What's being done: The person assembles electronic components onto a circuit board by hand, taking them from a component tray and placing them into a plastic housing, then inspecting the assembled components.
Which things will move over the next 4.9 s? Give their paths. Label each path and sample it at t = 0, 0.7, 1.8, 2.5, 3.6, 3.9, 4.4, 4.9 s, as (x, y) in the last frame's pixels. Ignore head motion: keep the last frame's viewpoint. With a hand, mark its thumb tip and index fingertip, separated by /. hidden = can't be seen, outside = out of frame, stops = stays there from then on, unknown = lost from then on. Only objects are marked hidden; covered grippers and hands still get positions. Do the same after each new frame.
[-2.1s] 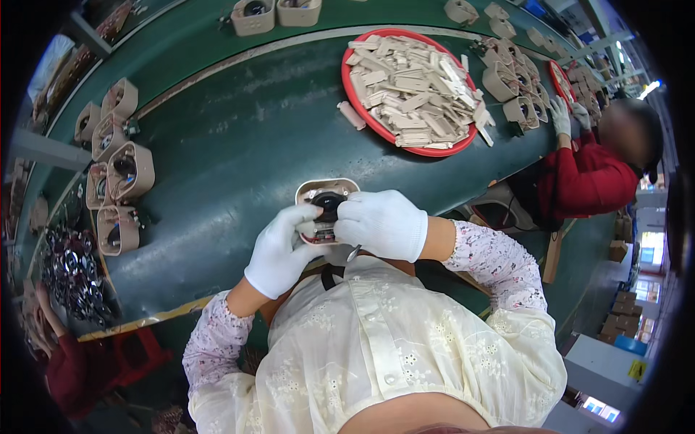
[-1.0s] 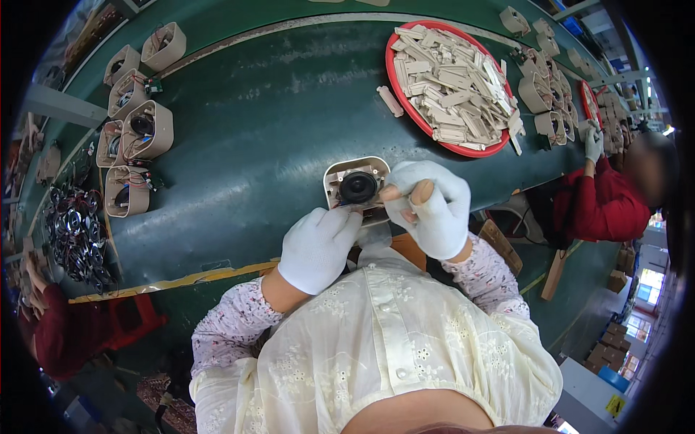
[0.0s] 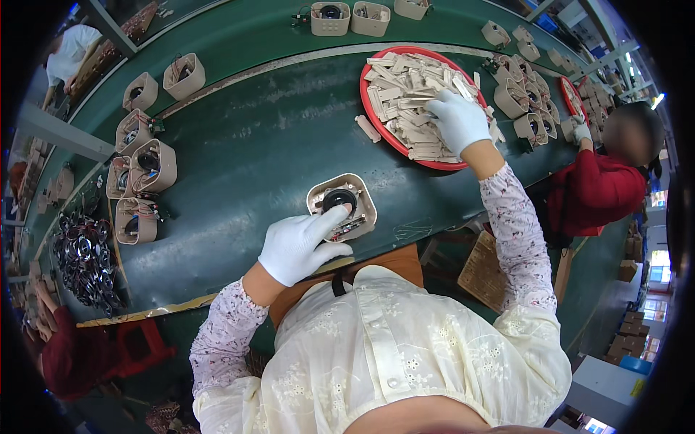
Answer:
beige speaker housing: (341, 208) (309, 208) (317, 204) (338, 200) (350, 18) stops
beige speaker housing: (184, 76) (184, 76) (184, 76) (184, 76) (286, 59) (335, 147) (312, 166) (346, 197)
translucent plastic sheet: (354, 248) (353, 247) (360, 254) hidden (369, 188) (326, 178) (314, 170) (315, 171)
thin metal tool: hidden hidden (355, 232) hidden hidden (382, 189) (369, 190) (356, 192)
small green circuit board: hidden hidden hidden hidden hidden (278, 163) (290, 184) (304, 207)
beige plastic strip: (427, 100) (339, 234) (338, 234) (346, 244) hidden hidden hidden hidden
left hand: (346, 251)/(347, 206) (336, 250)/(331, 203) (332, 254)/(341, 241) (326, 255)/(336, 244) (266, 98)/(265, 101) (315, 209)/(319, 187) (277, 168)/(298, 147) (312, 249)/(337, 231)
right hand: (438, 117)/(431, 108) (356, 226)/(343, 223) (355, 231)/(350, 228) (362, 248)/(351, 228) (389, 188)/(380, 173) (351, 173)/(341, 160) (339, 173)/(332, 158) (338, 174)/(329, 161)

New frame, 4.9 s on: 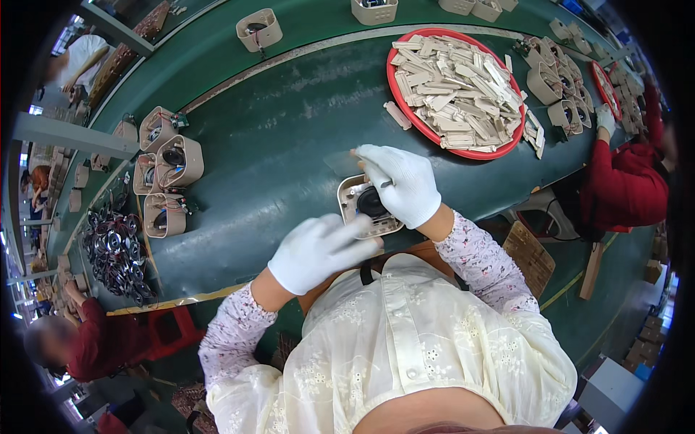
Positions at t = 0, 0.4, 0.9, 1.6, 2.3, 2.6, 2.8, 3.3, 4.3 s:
beige speaker housing: (369, 204) (373, 212) (366, 215) (362, 221) (382, 214) (361, 218) (358, 217) (340, 214) (349, 213)
translucent plastic sheet: (343, 162) (348, 163) (365, 203) (388, 261) (382, 257) (379, 256) (377, 255) (375, 250) hidden
thin metal tool: (387, 183) hidden hidden (415, 267) (401, 251) (396, 244) (392, 240) (426, 225) hidden
small green circuit board: (332, 202) (345, 222) (351, 231) (381, 239) hidden hidden hidden hidden hidden
left hand: (341, 241)/(367, 224) (353, 237)/(362, 211) (352, 238)/(347, 223) (361, 247)/(382, 231) (363, 244)/(374, 234) (364, 249)/(362, 216) (350, 249)/(368, 232) (357, 249)/(368, 231) (363, 246)/(364, 205)
right hand: (368, 165)/(358, 152) (382, 167)/(370, 151) (394, 246)/(395, 232) (407, 252)/(401, 245) (402, 240)/(401, 235) (390, 239)/(389, 238) (389, 234)/(384, 231) (388, 214)/(368, 217) (448, 98)/(442, 98)

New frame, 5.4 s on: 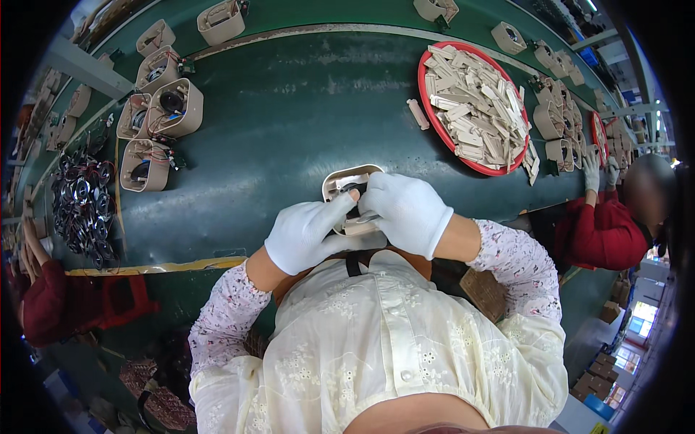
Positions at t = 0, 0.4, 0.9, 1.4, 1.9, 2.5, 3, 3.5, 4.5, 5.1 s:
beige speaker housing: (354, 197) (365, 194) (417, 204) outside stops
beige speaker housing: (220, 22) (220, 22) (220, 22) outside (296, 68) (383, 201) (403, 198) (401, 208) stops
translucent plastic sheet: (372, 239) (370, 236) (376, 228) (383, 220) (389, 180) (342, 148) (329, 156) (349, 193) (386, 264) (388, 257)
thin metal tool: hidden hidden hidden hidden hidden hidden (394, 166) (425, 266) (415, 283) (402, 247)
small green circuit board: hidden hidden hidden hidden hidden (311, 234) (322, 221) (335, 206) (386, 238) hidden
left hand: (351, 236)/(355, 193) (349, 232)/(362, 226) (340, 235)/(359, 222) (289, 15)/(281, 3) (296, 84)/(292, 78) (311, 196)/(317, 189) (341, 206)/(348, 194) (315, 199)/(338, 195) (369, 253)/(385, 208) (367, 238)/(380, 220)
right hand: (374, 219)/(368, 212) (377, 211)/(369, 207) (375, 247)/(372, 237) (406, 207)/(405, 203) (432, 177)/(427, 165) (380, 160)/(380, 148) (365, 155)/(360, 146) (421, 248)/(407, 240) (410, 259)/(406, 251) (402, 236)/(399, 232)

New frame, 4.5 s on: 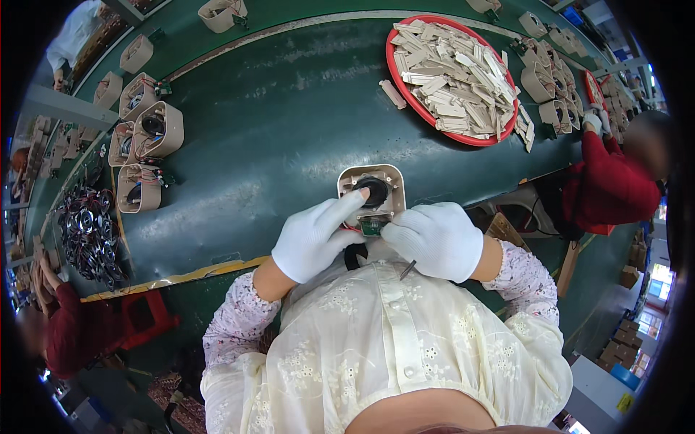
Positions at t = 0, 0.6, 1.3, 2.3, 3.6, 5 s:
beige speaker housing: (371, 199) (376, 194) (370, 189) (370, 177) (367, 178) (359, 181)
translucent plastic sheet: (382, 252) (384, 244) (383, 225) (435, 205) (435, 205) (382, 231)
thin metal tool: (408, 269) (392, 233) hidden hidden hidden hidden
beige plastic strip: hidden hidden hidden hidden (479, 120) (374, 212)
left hand: (360, 243)/(367, 196) (355, 228)/(365, 208) (357, 230)/(370, 215) (361, 227)/(369, 184) (362, 228)/(364, 174) (367, 226)/(366, 172)
right hand: (400, 244)/(395, 237) (392, 222)/(387, 218) (413, 189)/(391, 193) (458, 107)/(456, 99) (475, 125)/(477, 122) (389, 212)/(385, 205)

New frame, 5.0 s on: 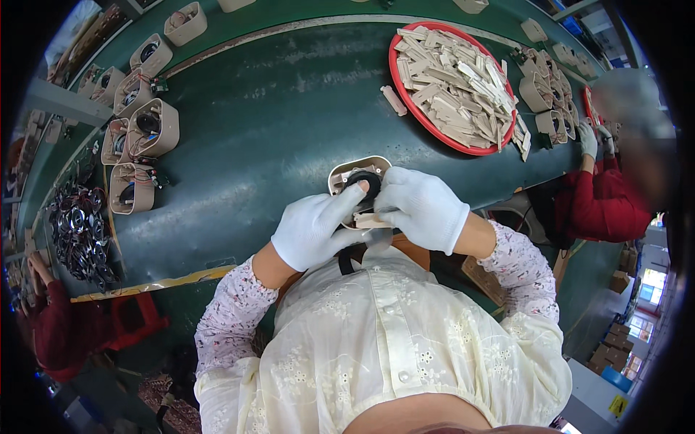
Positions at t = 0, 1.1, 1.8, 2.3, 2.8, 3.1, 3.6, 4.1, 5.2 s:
beige speaker housing: (361, 191) (363, 194) outside outside stops
beige housing with blue battery: (233, 3) (233, 3) (233, 3) outside (352, 179) (356, 189) (364, 191) (362, 187) (378, 195)
translucent plastic sheet: (379, 239) hidden (371, 215) (373, 193) (370, 135) (332, 143) (321, 153) (391, 219) hidden
thin metal tool: hidden hidden (415, 204) (434, 199) (441, 171) (440, 187) (437, 215) (432, 248) (381, 234)
small green circuit board: hidden outside outside (310, 47) (311, 176) (314, 238) (326, 180) (316, 213) hidden
left hand: (364, 234)/(365, 180) (350, 233)/(366, 214) (327, 9)/outside outside (327, 138)/(331, 113) (312, 196)/(316, 176) (318, 187)/(346, 185) (315, 213)/(314, 205) (346, 227)/(366, 216)
right hand: (387, 220)/(383, 213) (378, 239)/(369, 225) (388, 196)/(382, 191) (407, 189)/(398, 180) (405, 148)/(398, 138) (371, 155)/(366, 139) (358, 160)/(353, 146) (414, 223)/(395, 210) (386, 224)/(386, 215)

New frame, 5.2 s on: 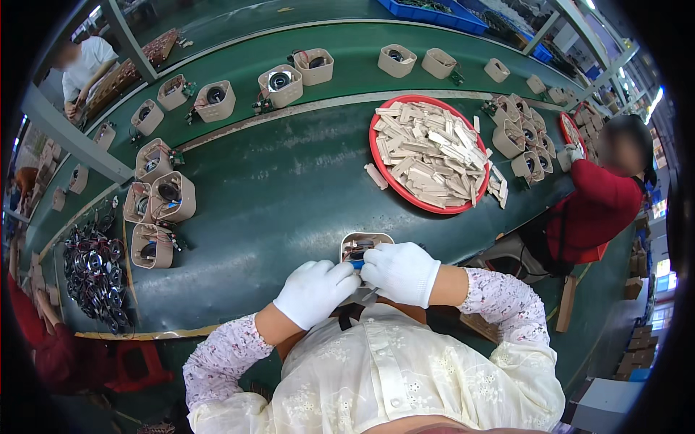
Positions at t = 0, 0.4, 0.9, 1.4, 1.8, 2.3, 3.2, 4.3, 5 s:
beige housing with blue battery: (366, 260) (350, 263) (355, 247) (355, 249) (359, 241) (347, 230) (343, 238) (344, 244) (319, 202)
translucent plastic sheet: hidden hidden (373, 271) (388, 272) (399, 272) (413, 272) (363, 265) (362, 280) (370, 250)
thin metal tool: (371, 293) (391, 274) (424, 238) (403, 259) hidden hidden hidden (366, 271) hidden
beige plastic strip: hidden hidden hidden hidden hidden (385, 207) (359, 250) (353, 267) hidden
left hand: (341, 289)/(357, 279) (340, 292)/(343, 272) (349, 285)/(358, 271) (348, 288)/(360, 273) (356, 282)/(365, 259) (349, 270)/(354, 243) (348, 279)/(352, 234) (343, 283)/(355, 271) (318, 235)/(323, 226)
right hand: (375, 284)/(374, 277) (364, 287)/(363, 284) (395, 227)/(371, 240) (367, 254)/(353, 260) (408, 172)/(400, 160) (399, 216)/(393, 210) (375, 244)/(370, 237) (363, 265)/(354, 257) (379, 244)/(374, 237)

